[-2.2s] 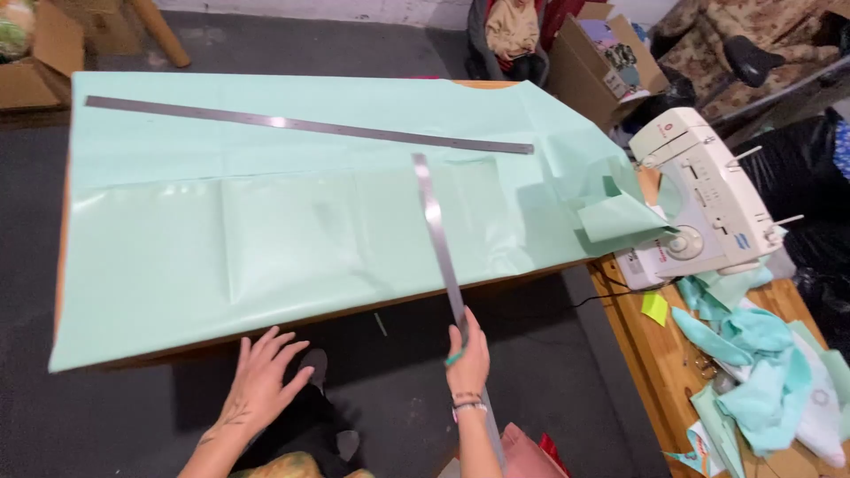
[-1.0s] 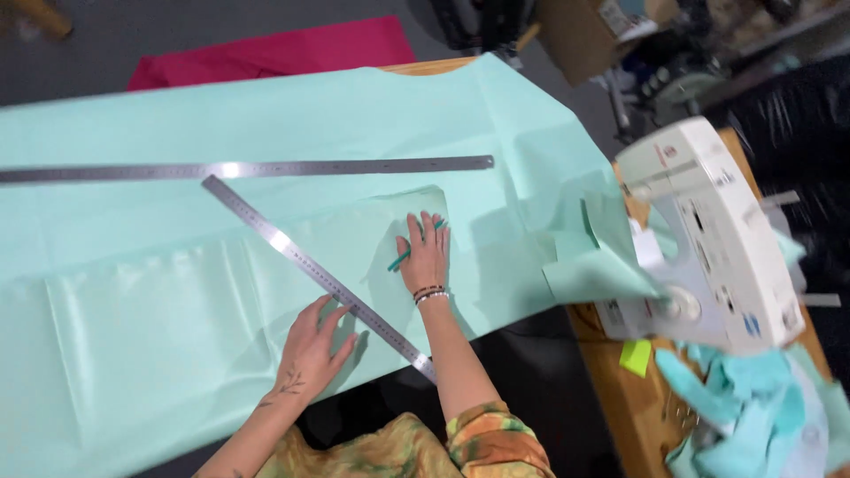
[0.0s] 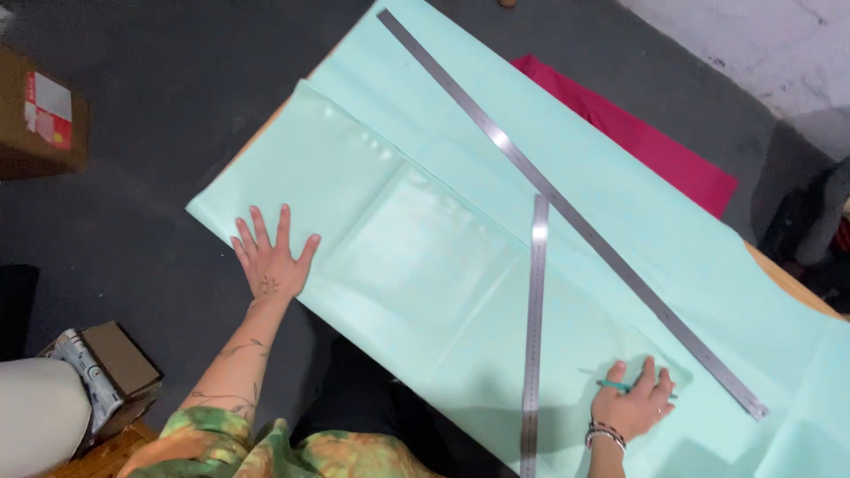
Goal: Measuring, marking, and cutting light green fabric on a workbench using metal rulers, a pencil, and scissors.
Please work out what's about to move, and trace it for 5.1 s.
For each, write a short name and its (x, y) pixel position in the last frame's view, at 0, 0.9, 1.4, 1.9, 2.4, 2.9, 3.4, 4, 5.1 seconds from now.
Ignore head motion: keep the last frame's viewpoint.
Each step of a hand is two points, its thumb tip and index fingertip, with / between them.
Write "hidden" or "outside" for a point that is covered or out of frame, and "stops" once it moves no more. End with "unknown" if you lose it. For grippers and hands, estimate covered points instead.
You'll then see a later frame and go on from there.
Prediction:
short steel ruler: (533, 348) (533, 348) (533, 348) (535, 339) (542, 366) (310, 349) (217, 249) (210, 223) (228, 220)
green pencil: (632, 389) (628, 382) (633, 387) (526, 370) (532, 385) (262, 391) (171, 276) (182, 251) (208, 272)
left hand: (316, 239)/(284, 206) (410, 218)/(405, 171) (353, 167)/(343, 125) (326, 172)/(338, 123) (298, 196)/(316, 113) (296, 194)/(313, 109) (286, 132)/(315, 101) (276, 157)/(305, 110) (266, 176)/(309, 106)
right hand: (621, 366)/(651, 360) (618, 358)/(646, 352) (623, 363)/(651, 359) (511, 352)/(541, 344) (541, 376)/(549, 377) (300, 366)/(326, 355) (195, 265)/(218, 249) (194, 234)/(225, 230) (215, 244)/(218, 245)

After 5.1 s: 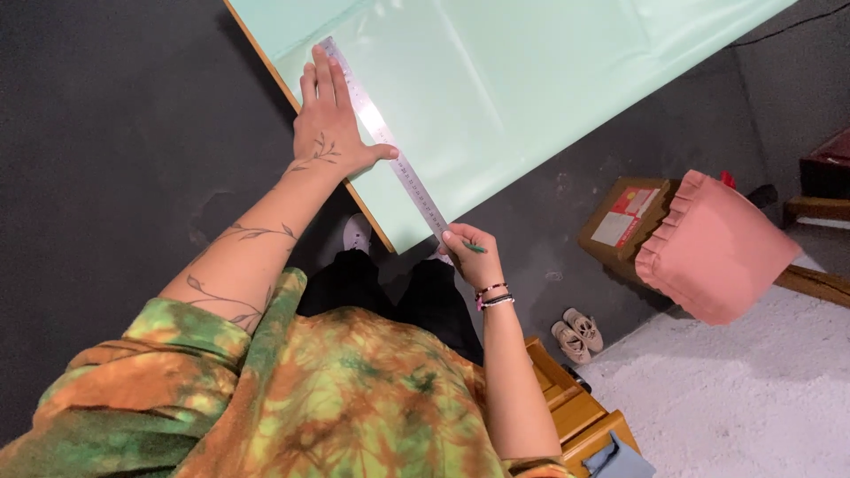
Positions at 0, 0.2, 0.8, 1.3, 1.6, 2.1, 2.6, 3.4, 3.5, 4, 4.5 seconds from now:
short steel ruler: (429, 211) (429, 210) (428, 211) (429, 209) (428, 210) (411, 184) (415, 189) (411, 189) (415, 190) (418, 197) (428, 209)
green pencil: (471, 246) (471, 245) (467, 243) (469, 243) (476, 215) outside outside outside outside (529, 263) (466, 250)
right hand: (445, 234)/(440, 234) (444, 233)/(442, 232) (442, 233)/(439, 241) (443, 232)/(440, 237) (473, 190)/(470, 191) outside/(323, 0) (310, 7)/(308, 5) (325, 15)/(324, 11) outside (506, 271)/(511, 267) (446, 255)/(458, 247)

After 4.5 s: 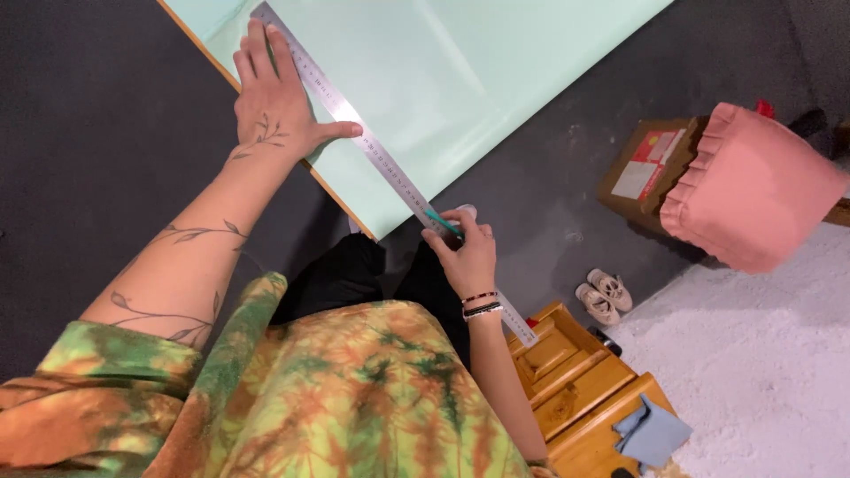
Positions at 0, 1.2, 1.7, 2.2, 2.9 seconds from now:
short steel ruler: (402, 186) outside outside outside outside
green pencil: (448, 226) outside outside outside outside
left hand: (361, 124)/(269, 26) (385, 73)/(287, 33) (363, 7)/(288, 41) (363, 14)/(275, 35) (343, 13)/(296, 34)
right hand: (425, 234)/(440, 223) outside outside outside outside

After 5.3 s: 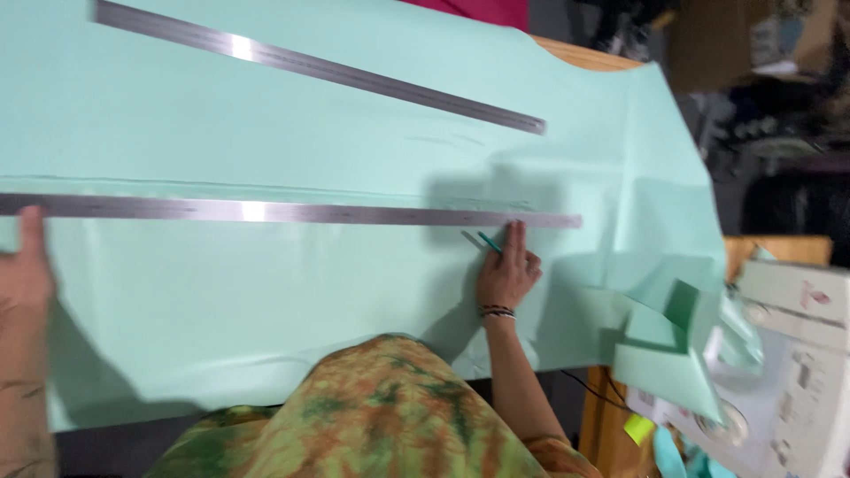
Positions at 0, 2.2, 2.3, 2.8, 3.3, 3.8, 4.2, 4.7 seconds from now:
long steel ruler: (226, 210) (224, 207) (219, 207) (258, 215) (237, 212) (171, 217) (11, 211) (27, 212)
green pencil: (494, 246) (494, 246) (490, 242) (498, 248) (167, 196) outside outside outside
right hand: (500, 250)/(514, 224) (500, 251)/(515, 224) (500, 251)/(513, 224) (508, 257)/(516, 228) (152, 190)/(142, 195) outside outside outside

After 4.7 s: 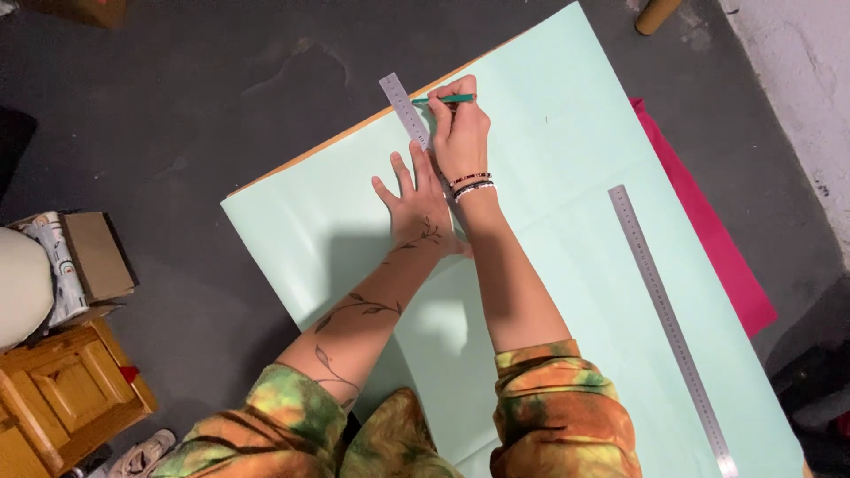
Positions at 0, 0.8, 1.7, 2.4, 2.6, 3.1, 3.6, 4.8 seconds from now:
long steel ruler: (450, 206) (503, 280) (542, 341) (557, 371) (572, 383) (569, 386) (571, 390) (547, 362)
green pencil: (444, 100) (478, 155) outside outside outside outside outside outside
left hand: (478, 253)/(428, 154) (474, 253)/(430, 157) (491, 271)/(435, 161) outside outside outside outside outside
right hand: (439, 97)/(442, 97) (465, 152)/(474, 150) outside/(640, 473) outside outside outside outside outside

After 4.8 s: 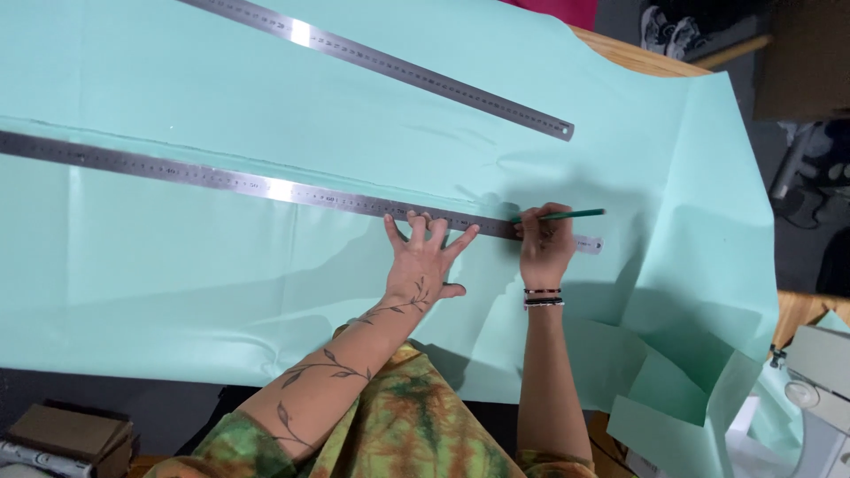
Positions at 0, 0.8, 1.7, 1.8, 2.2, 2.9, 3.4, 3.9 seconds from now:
long steel ruler: (266, 187) (250, 184) (249, 184) (253, 181) (256, 183) (240, 185) (266, 177) (296, 113)
green pencil: (558, 215) (327, 143) (262, 133) (228, 126) (443, 168) (506, 221) (543, 182) (554, 161)
left hand: (461, 293)/(474, 228) (460, 289)/(447, 234) (461, 297)/(447, 234) (460, 297)/(447, 235) (461, 295)/(472, 228) (371, 295)/(364, 258) (359, 301)/(353, 262) (359, 301)/(352, 260)
right hand: (532, 212)/(537, 216) (319, 175)/(321, 164) (262, 171)/(265, 149) (235, 168)/(244, 157) (417, 195)/(429, 192) (496, 243)/(509, 221) (527, 187)/(528, 177) (544, 160)/(543, 151)

